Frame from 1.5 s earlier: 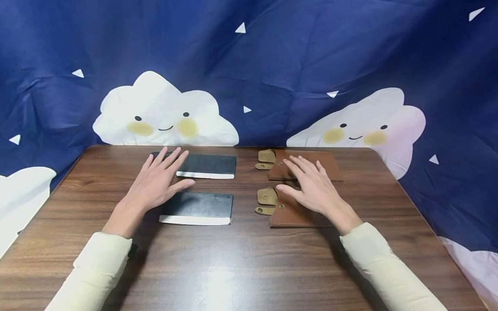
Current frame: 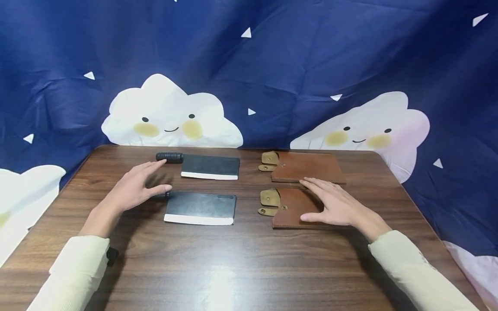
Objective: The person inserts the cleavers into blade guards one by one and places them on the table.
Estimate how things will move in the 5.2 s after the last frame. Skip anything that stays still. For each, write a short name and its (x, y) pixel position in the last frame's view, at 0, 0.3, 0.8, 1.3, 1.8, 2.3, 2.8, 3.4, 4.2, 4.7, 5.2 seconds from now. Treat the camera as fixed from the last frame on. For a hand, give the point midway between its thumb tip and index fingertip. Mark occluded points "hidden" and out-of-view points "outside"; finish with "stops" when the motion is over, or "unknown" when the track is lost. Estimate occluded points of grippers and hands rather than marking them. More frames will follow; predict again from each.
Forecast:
black-handled cleaver: (187, 205) (187, 205) (187, 205) (186, 203) (186, 203) (186, 201) (187, 191) (198, 182) (201, 178) stops
brown leather blade guard: (303, 208) (303, 208) (303, 208) (304, 208) (303, 205) (302, 201) (296, 197) (295, 192) (286, 185) (281, 182) (277, 183)
left hand: (174, 174) (172, 176) (173, 187) (171, 195) (171, 195) (170, 187) (170, 179) (181, 169) (183, 166) (184, 165) (187, 165)
right hand: (306, 198) (307, 204) (306, 210) (306, 207) (305, 204) (303, 199) (298, 196) (296, 192) (289, 187) (285, 185) (280, 187)

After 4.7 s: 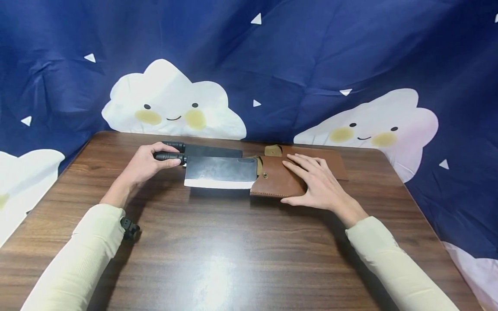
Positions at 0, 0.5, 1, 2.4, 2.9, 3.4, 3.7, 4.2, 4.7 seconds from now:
black-handled cleaver: (204, 168) (207, 169) (209, 169) (216, 169) (219, 169) (224, 168) stops
brown leather blade guard: (287, 178) (283, 178) (281, 178) (269, 177) (264, 177) (261, 177) stops
left hand: (186, 156) (190, 157) (192, 156) (200, 156) (205, 157) (211, 156) (214, 156) (216, 156) (218, 156)
right hand: (289, 181) (284, 182) (282, 181) (270, 180) (264, 180) (262, 181) stops

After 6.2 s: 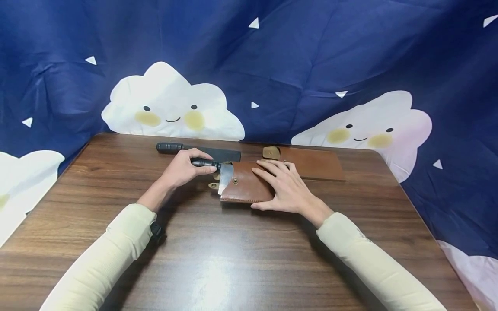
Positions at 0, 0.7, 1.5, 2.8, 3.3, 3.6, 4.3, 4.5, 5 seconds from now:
black-handled cleaver: (226, 173) (228, 181) (227, 185) stops
brown leather blade guard: (258, 183) (260, 191) (259, 196) stops
left hand: (220, 164) (222, 174) (221, 179) (205, 159) (196, 149) (194, 144) (192, 140) (189, 138) (183, 139)
right hand: (258, 187) (259, 194) (257, 198) (269, 173) (284, 162) (292, 156) (297, 156) (298, 157) (299, 160)

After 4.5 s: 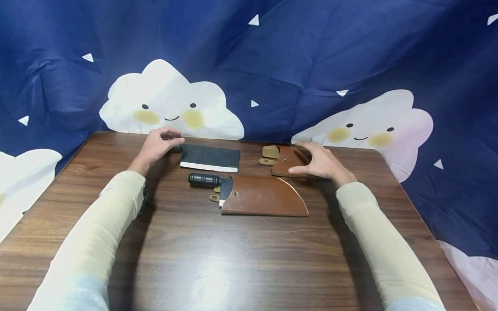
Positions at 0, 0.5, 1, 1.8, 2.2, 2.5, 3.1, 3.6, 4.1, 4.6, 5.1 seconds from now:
black-handled cleaver: (199, 154) (199, 154) (199, 154) (199, 155) (199, 154) (199, 155) (198, 154) (200, 151) (203, 148) (206, 148) (210, 148)
brown leather blade guard: (300, 160) (300, 160) (299, 162) (299, 163) (299, 162) (300, 161) (296, 161) (294, 161) (294, 160) (291, 160) (288, 160)
left hand: (188, 137) (182, 138) (183, 141) (183, 147) (183, 147) (184, 149) (180, 148) (181, 143) (184, 140) (187, 140) (190, 139)
right hand: (298, 157) (299, 159) (299, 161) (299, 163) (299, 162) (300, 160) (294, 160) (293, 160) (292, 160) (289, 160) (287, 160)

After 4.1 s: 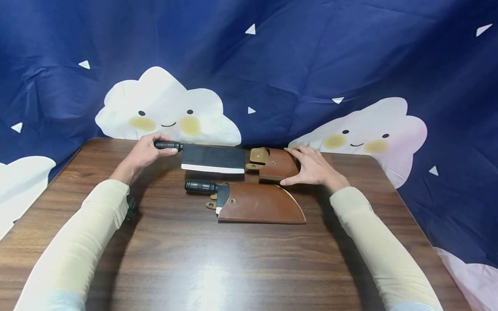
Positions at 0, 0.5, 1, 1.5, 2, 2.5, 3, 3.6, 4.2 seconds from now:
black-handled cleaver: (199, 155) (203, 155) (207, 155) (206, 155) (207, 155) (208, 155) (210, 155) (214, 156) (214, 155)
brown leather blade guard: (290, 166) (288, 166) (285, 166) (284, 167) (283, 166) (280, 166) (279, 166) (276, 165) (273, 165)
left hand: (181, 146) (184, 146) (187, 144) (186, 146) (187, 145) (189, 147) (192, 147) (196, 146) (196, 146)
right hand: (289, 166) (286, 166) (284, 166) (283, 167) (281, 166) (278, 167) (277, 166) (274, 165) (271, 164)

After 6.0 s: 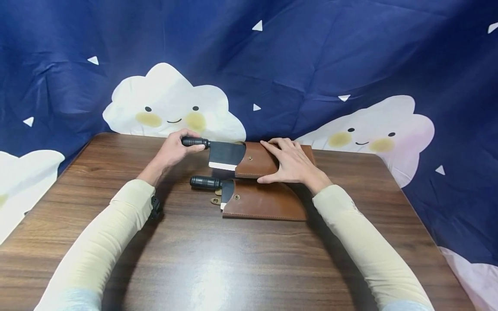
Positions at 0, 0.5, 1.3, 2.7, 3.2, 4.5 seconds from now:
brown leather blade guard: (269, 162) (267, 159) (263, 161) (260, 162) (258, 162) (253, 162)
left hand: (208, 143) (209, 142) (214, 144) (217, 145) (220, 144) (225, 144)
right hand: (266, 161) (265, 159) (260, 160) (256, 162) (253, 161) (248, 162)

